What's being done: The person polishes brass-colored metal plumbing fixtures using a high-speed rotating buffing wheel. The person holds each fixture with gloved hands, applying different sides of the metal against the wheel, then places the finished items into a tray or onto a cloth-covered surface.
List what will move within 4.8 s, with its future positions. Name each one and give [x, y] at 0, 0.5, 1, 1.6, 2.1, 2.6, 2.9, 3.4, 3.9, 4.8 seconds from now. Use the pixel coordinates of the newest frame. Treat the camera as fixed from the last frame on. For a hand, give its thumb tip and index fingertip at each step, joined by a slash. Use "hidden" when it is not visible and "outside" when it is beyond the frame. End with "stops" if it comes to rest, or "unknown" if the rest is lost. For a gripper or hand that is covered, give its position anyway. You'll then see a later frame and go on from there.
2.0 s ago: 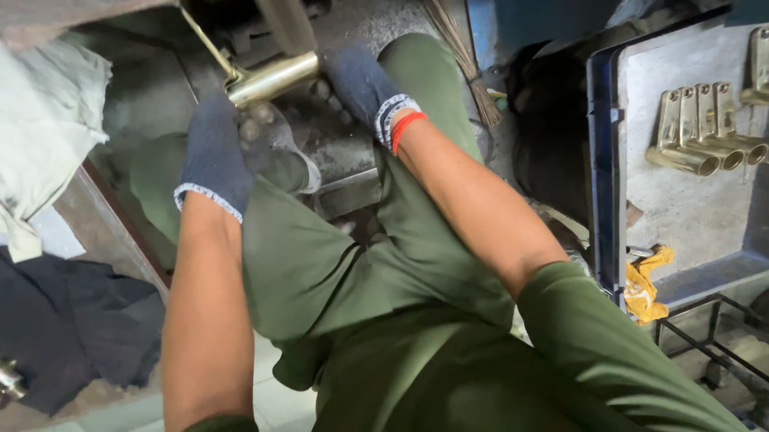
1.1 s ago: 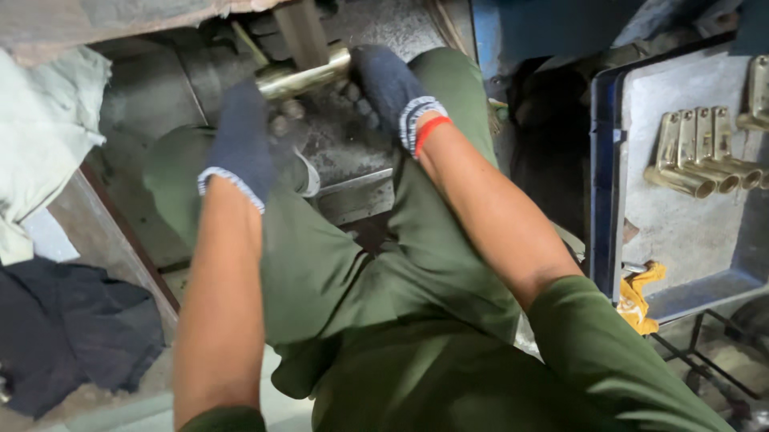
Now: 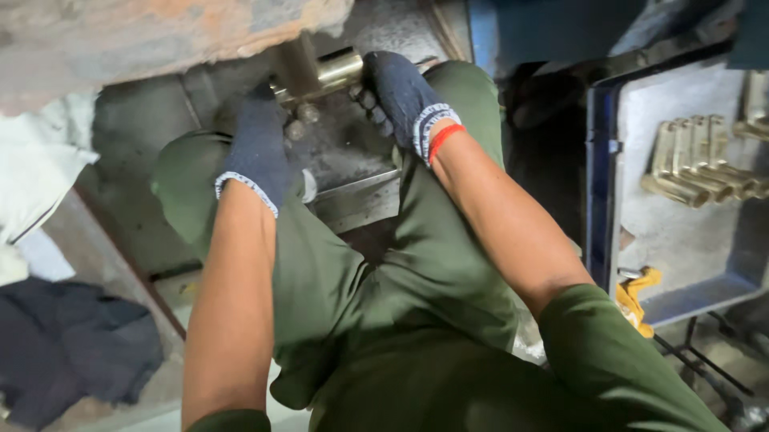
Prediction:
brass faucet body with spout: [322, 74] [288, 181] [370, 285] [392, 293] [384, 299] [362, 280] [367, 292] [341, 196] [350, 70] [271, 101]
left hand: [274, 92]/[291, 93] [259, 207]/[280, 204] [324, 296]/[344, 289] [346, 324]/[343, 316] [329, 321]/[344, 309] [327, 318]/[320, 293] [328, 326]/[321, 307] [298, 230]/[305, 224] [305, 100]/[292, 90] [227, 124]/[232, 117]
right hand: [367, 63]/[360, 93] [349, 162]/[346, 187] [435, 261]/[415, 258] [446, 259]/[423, 251] [443, 268]/[427, 259] [422, 249]/[402, 252] [441, 260]/[420, 255] [406, 200]/[405, 181] [398, 71]/[391, 79] [322, 85]/[326, 94]

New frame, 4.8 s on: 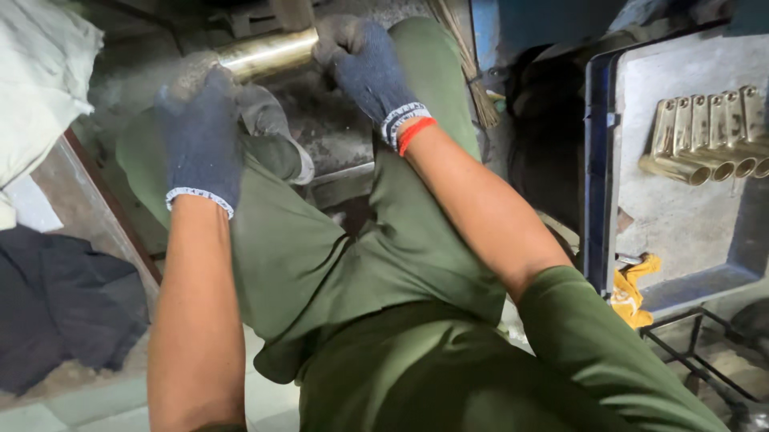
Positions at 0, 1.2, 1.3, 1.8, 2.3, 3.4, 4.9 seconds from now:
brass faucet body with spout: [263, 55] [289, 48] [329, 37] [313, 39] [282, 43] [377, 278] [265, 57]
left hand: [217, 69]/[223, 65] [179, 16]/[218, 45] outside/[257, 36] [172, 6]/[253, 29] [144, 9]/[207, 54] [322, 363]/[306, 336] [213, 75]/[192, 71]
right hand: [316, 47]/[320, 56] [371, 31]/[359, 33] [406, 25]/[397, 31] [392, 9]/[381, 23] [359, 6]/[351, 20] [516, 282]/[463, 267] [324, 55]/[325, 52]

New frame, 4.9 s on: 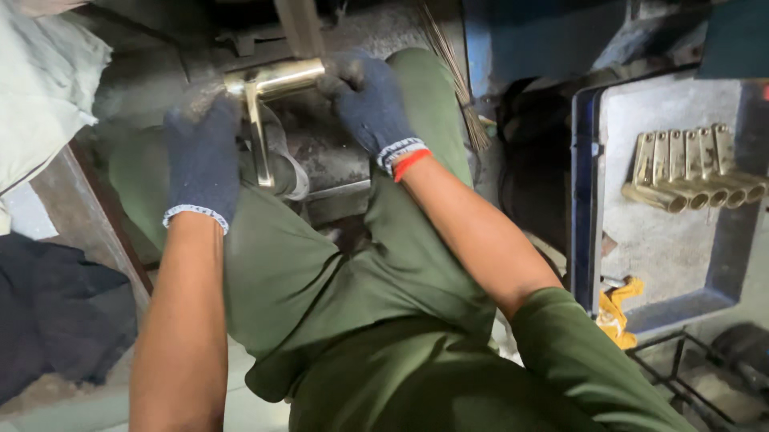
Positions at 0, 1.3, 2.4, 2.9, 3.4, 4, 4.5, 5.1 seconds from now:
brass faucet body with spout: [272, 80] [329, 67] [312, 68] [286, 93] [276, 78] [312, 98] [355, 65] [354, 55]
left hand: [221, 96]/[200, 91] [282, 72]/[282, 77] [270, 79]/[280, 59] [234, 110]/[235, 98] [240, 94]/[225, 59] [257, 104]/[260, 118] [287, 69]/[307, 84] [245, 16]/[295, 62]
right hand: [327, 80]/[328, 77] [371, 75]/[364, 66] [377, 79]/[363, 70] [348, 95]/[337, 94] [343, 59]/[335, 71] [367, 108]/[355, 109] [411, 72]/[407, 65] [402, 24]/[400, 47]

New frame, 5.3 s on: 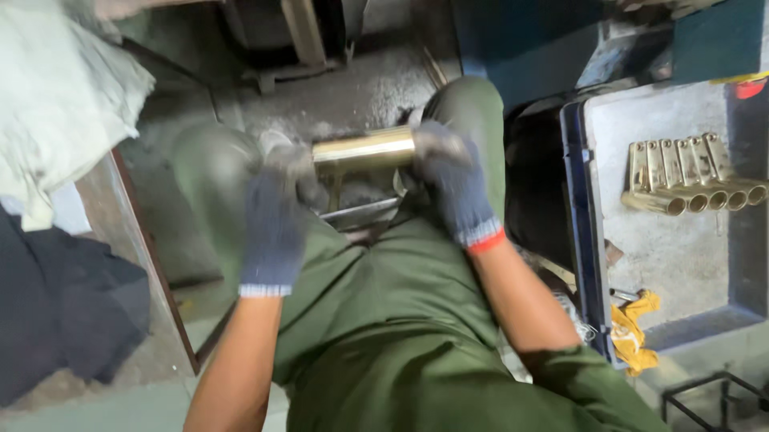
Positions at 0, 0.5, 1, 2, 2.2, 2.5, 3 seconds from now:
brass faucet body with spout: [359, 152] [366, 255] [360, 260] [498, 192] [541, 192] [579, 194] [617, 202]
left hand: [272, 167]/[305, 170] [289, 280]/[312, 266] [262, 273]/[293, 260] [250, 200]/[260, 204] [245, 193]/[255, 193] [250, 192]/[261, 194] [287, 185]/[293, 192]
right hand: [418, 157]/[412, 155] [433, 276]/[422, 268] [464, 276]/[418, 276] [549, 300]/[521, 269] [571, 296]/[554, 290] [599, 301]/[570, 310] [633, 310]/[603, 317]

